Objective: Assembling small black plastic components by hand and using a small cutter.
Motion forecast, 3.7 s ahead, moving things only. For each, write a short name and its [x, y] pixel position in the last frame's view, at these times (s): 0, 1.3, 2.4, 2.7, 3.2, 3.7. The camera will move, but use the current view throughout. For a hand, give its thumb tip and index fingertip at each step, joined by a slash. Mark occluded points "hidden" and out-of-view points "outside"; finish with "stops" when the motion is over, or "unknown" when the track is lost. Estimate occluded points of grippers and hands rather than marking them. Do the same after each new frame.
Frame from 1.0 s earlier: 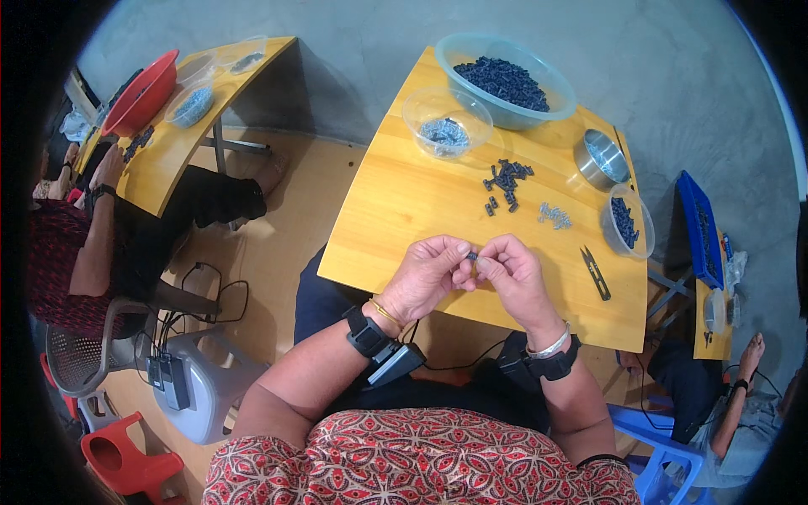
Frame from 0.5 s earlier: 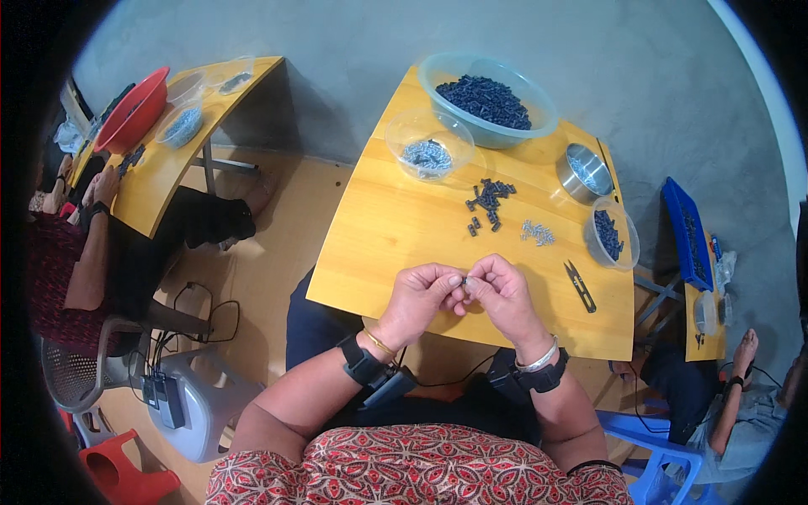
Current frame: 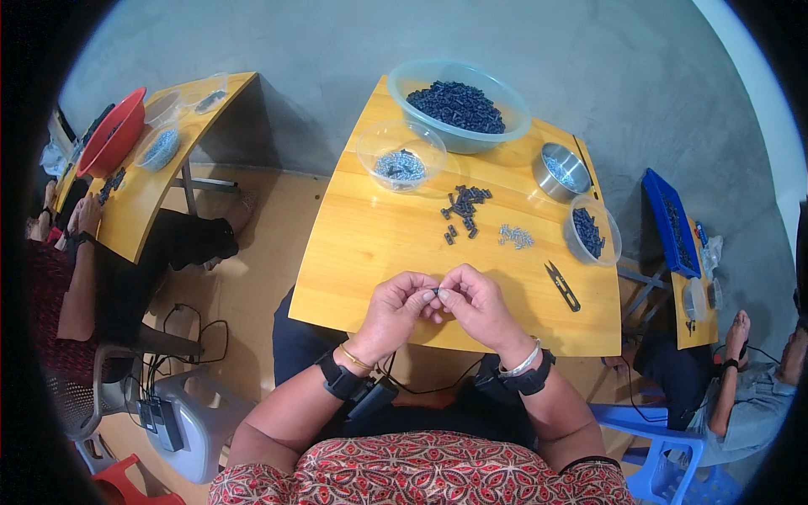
small black plastic component with grey insert: [436, 292] [423, 279] [429, 284] [430, 285] [431, 286] [435, 303]
left hand: [429, 294]/[437, 290] [412, 283]/[422, 278] [418, 284]/[428, 283] [418, 284]/[428, 282] [421, 286]/[431, 282] [427, 294]/[434, 299]
right hand: [442, 295]/[444, 296] [463, 210]/[463, 208] [458, 281]/[458, 282] [449, 284]/[450, 285] [443, 286]/[446, 286] [441, 315]/[440, 312]

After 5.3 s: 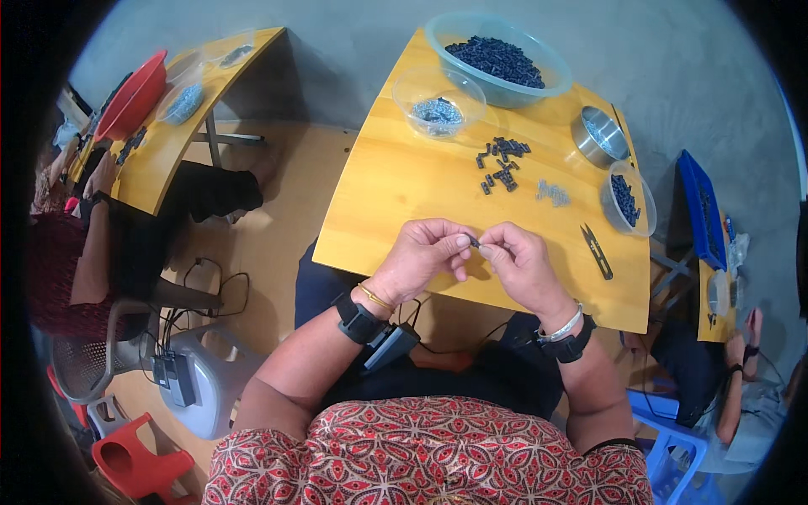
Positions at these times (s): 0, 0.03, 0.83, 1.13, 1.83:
left hand: [463, 241]/[473, 242] [463, 242]/[474, 242] [467, 249]/[473, 246] [472, 261]/[477, 255] [463, 271]/[467, 271]
right hand: [483, 248]/[483, 247] [483, 248]/[484, 247] [485, 260]/[487, 258] [485, 268]/[488, 265] [474, 230]/[467, 229]

